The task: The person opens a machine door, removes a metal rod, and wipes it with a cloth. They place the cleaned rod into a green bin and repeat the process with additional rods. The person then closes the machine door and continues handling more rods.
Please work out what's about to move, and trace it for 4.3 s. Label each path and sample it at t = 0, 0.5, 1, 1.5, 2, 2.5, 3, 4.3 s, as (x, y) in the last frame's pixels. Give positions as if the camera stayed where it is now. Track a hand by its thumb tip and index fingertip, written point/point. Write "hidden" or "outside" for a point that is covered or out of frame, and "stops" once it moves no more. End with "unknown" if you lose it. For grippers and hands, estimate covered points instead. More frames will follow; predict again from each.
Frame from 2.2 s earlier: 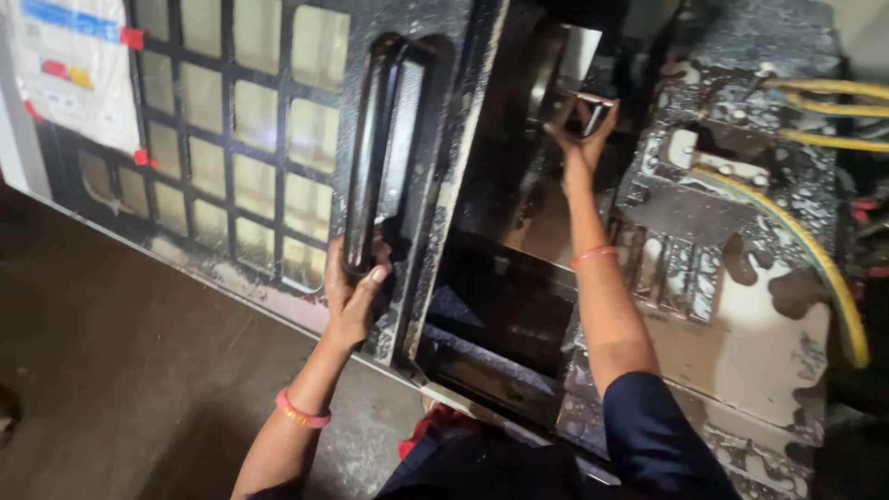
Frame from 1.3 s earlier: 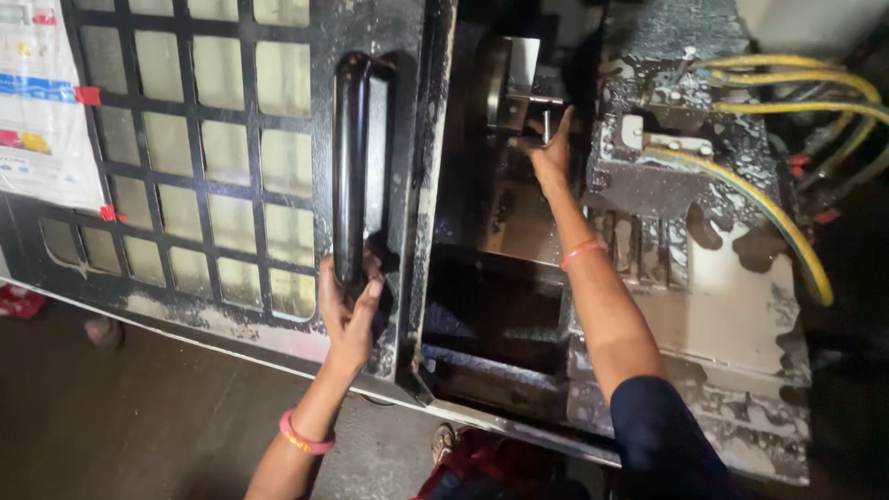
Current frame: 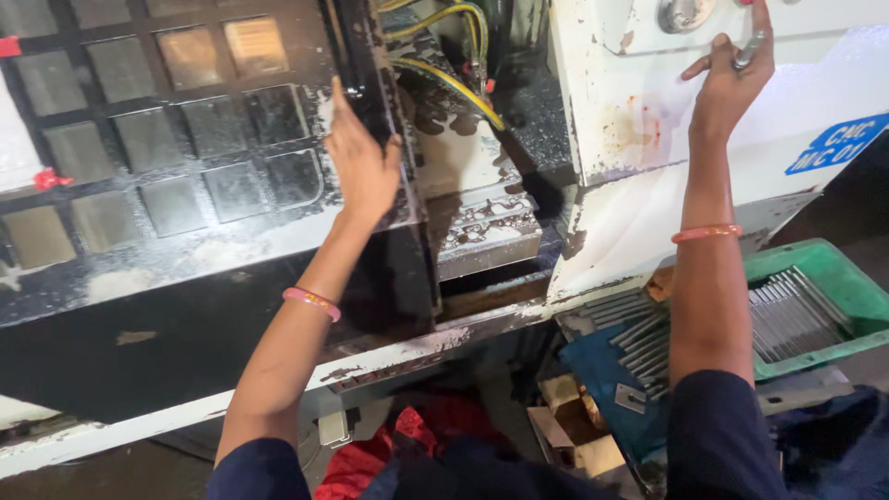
black sliding machine door with grid window: (195, 201) (275, 183) (330, 195) (358, 221) (336, 242) stops
single shiny metal rod: (747, 53) (726, 38) (634, 278) (628, 397) (620, 397) (617, 398) (493, 378) (462, 336)
small slotted metal gauge plate: (631, 399) (631, 399) (631, 399) (631, 399) (619, 399) (612, 406) (483, 392) (442, 365)
left hand: (396, 141)/(332, 86) (494, 137)/(450, 65) (538, 120)/(522, 70) (545, 144)/(535, 140) (500, 344)/(497, 303) (480, 374)/(477, 344) (483, 336)/(511, 361) (419, 320)/(430, 283)
right hand: (720, 25)/outside (710, 45)/outside (619, 282)/(614, 259) (616, 398)/(629, 395) (609, 396)/(628, 389) (604, 407)/(621, 395) (493, 389)/(491, 362) (472, 344)/(465, 337)

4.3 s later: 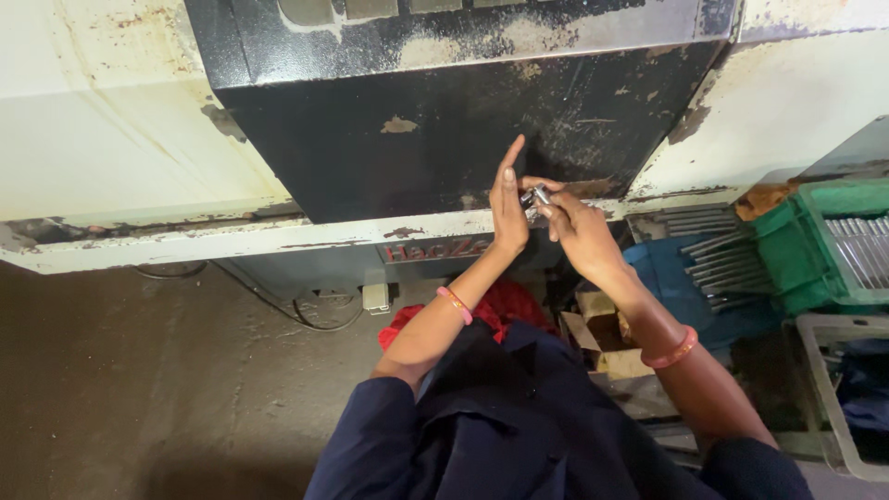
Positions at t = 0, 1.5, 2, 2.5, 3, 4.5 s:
single shiny metal rod: (542, 200) (780, 308) (839, 294) (874, 277) (807, 237) (671, 241)
small slotted metal gauge plate: (531, 210) (642, 307) (705, 344) stops
left hand: (507, 170)/(520, 139) (663, 272)/(664, 294) (709, 323)/(699, 315) (628, 301)/(633, 303) (641, 258)/(654, 253) (653, 241)/(678, 229)
right hand: (551, 209)/(544, 203) (777, 321)/(783, 317) (830, 298)/(828, 276) (863, 279)/(838, 259) (793, 239)/(794, 211) (673, 234)/(660, 210)

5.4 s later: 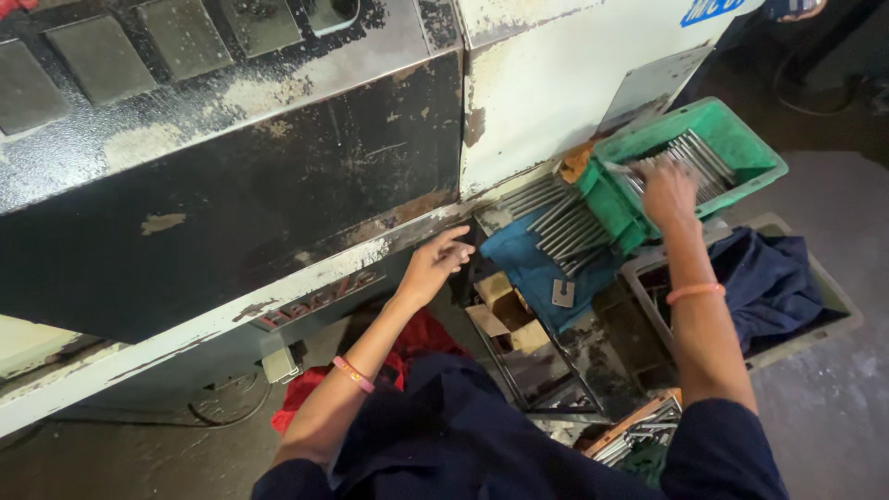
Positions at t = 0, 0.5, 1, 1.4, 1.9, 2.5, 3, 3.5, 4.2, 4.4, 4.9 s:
single shiny metal rod: (636, 171) (547, 192) (483, 226) (495, 226) (634, 177) (686, 182) hidden hidden hidden hidden hidden
navy blue cloth: (761, 285) (761, 285) (761, 285) (761, 285) (761, 285) (761, 285) (722, 319) (816, 252) (765, 282) stops
left hand: (461, 252)/(467, 227) (493, 240)/(500, 214) (478, 236)/(489, 208) (478, 229)/(492, 215) (443, 240)/(457, 241) (427, 250)/(444, 253) (446, 270)/(457, 268) (429, 276)/(442, 272) (400, 297)/(412, 291) (408, 301)/(419, 297) (419, 310)/(430, 307)
right hand: (646, 171)/(626, 160) (547, 195)/(533, 180) (477, 221)/(466, 203) (493, 224)/(479, 208) (634, 184)/(633, 171) (690, 183)/(688, 166) (738, 297)/(761, 282) (834, 258)/(876, 238) (530, 237)/(543, 209) (534, 255)/(560, 223) (566, 254)/(595, 228)

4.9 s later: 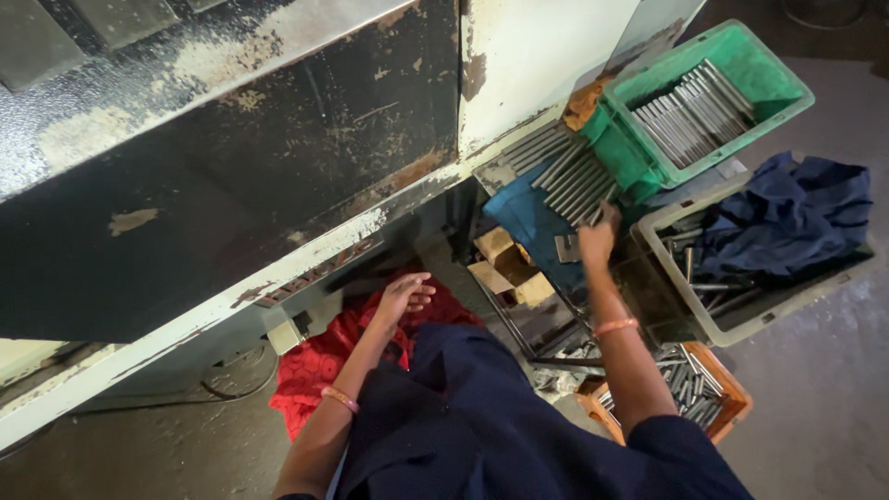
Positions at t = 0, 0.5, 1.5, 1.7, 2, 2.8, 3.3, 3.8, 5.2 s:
bunch of steel rods: (588, 197) (588, 197) (600, 181) (601, 181) (599, 181) (584, 217) (584, 213) (601, 187) (609, 194)
bunch of steel rods: (567, 174) (567, 174) (570, 169) (571, 168) (570, 170) (568, 192) (556, 200) (554, 203) (556, 207)
left hand: (423, 273)/(434, 269) (461, 252)/(471, 250) (561, 188)/(551, 176) (555, 189)/(546, 175) (561, 194)/(548, 184) (587, 210)/(576, 219) (568, 199)/(571, 206) (560, 201)/(557, 212) (562, 212)/(563, 217)
right hand: (573, 204)/(604, 174) (557, 208)/(620, 181) (561, 172)/(622, 172) (562, 172)/(619, 176) (561, 173)/(612, 178) (565, 184)/(563, 188) (562, 186)/(559, 186) (573, 159)/(592, 164) (585, 167)/(618, 156)

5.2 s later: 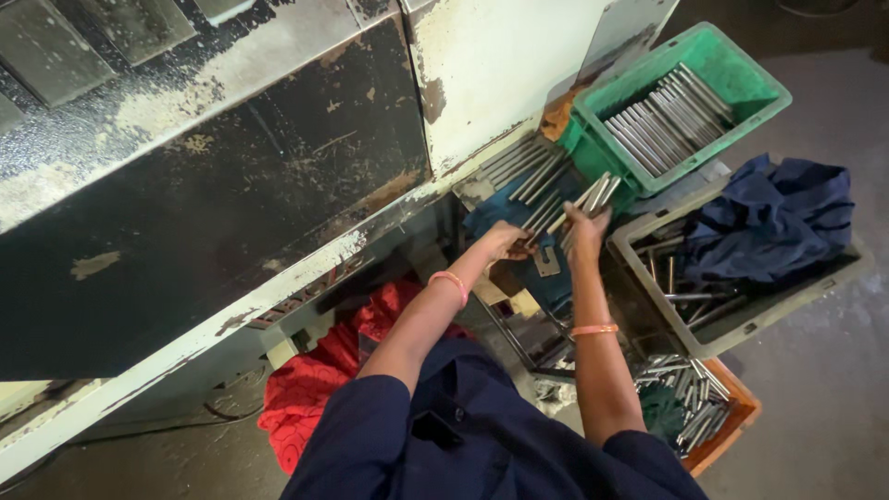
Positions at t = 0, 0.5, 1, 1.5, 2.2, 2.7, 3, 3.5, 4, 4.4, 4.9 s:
bunch of steel rods: (588, 208) (589, 202) (603, 181) (568, 219) (563, 192) stops
bunch of steel rods: (539, 222) (541, 221) (539, 219) (512, 222) (502, 227) (508, 225) (547, 222) (581, 216) (577, 214) stops
left hand: (546, 227)/(548, 231) (547, 231)/(544, 238) (544, 226)/(545, 230) (523, 228)/(523, 233) (518, 229)/(518, 238) (504, 239)/(511, 246) (529, 219)/(516, 236) (536, 186)/(535, 181) (530, 199)/(530, 193) (534, 221)/(527, 202) (526, 220)/(530, 205)
right hand: (561, 183)/(595, 170) (558, 181)/(583, 167) (577, 163)/(620, 145) (545, 187)/(552, 190) (543, 200)/(560, 189) (494, 213)/(483, 212) (526, 200)/(516, 193) (556, 197)/(555, 185) (557, 199)/(560, 191) (556, 199)/(560, 190) (551, 219)/(580, 201)

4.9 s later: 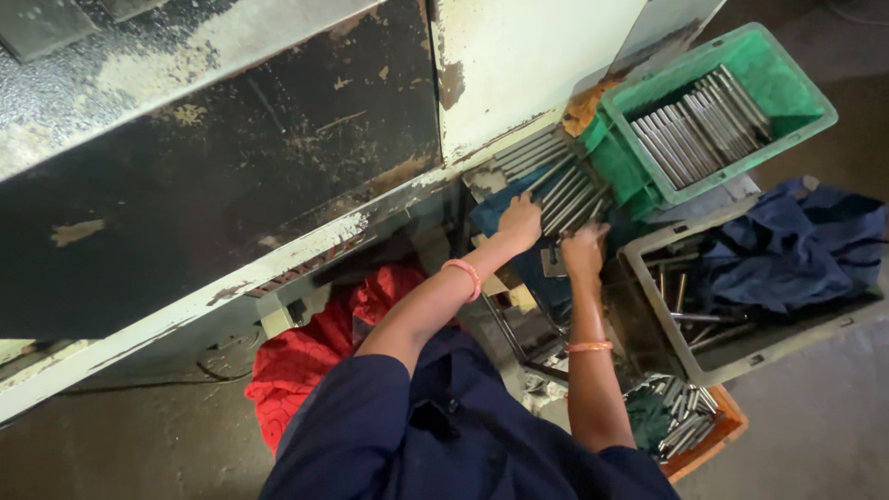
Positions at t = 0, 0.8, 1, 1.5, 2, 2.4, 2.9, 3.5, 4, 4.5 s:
bunch of steel rods: (533, 153) (535, 154) (537, 153) (540, 155) (541, 154) (536, 156) (533, 160) (535, 163) (533, 180) (571, 198)
left hand: (535, 217)/(542, 201) (517, 165)/(515, 156) (513, 165)/(514, 161) (519, 171)/(513, 149) (517, 178)/(516, 167) (519, 170)/(516, 168) (505, 162)/(501, 153) (509, 166)/(505, 163) (542, 199)/(527, 209) (570, 200)/(560, 195)
right hand: (562, 219)/(594, 203) (554, 194)/(561, 178) (537, 177)/(537, 166) (523, 167)/(538, 161) (527, 167)/(568, 148) (522, 164)/(562, 151) (550, 147)/(544, 162) (531, 154)/(527, 177) (525, 169)/(525, 159) (558, 188)/(572, 167)

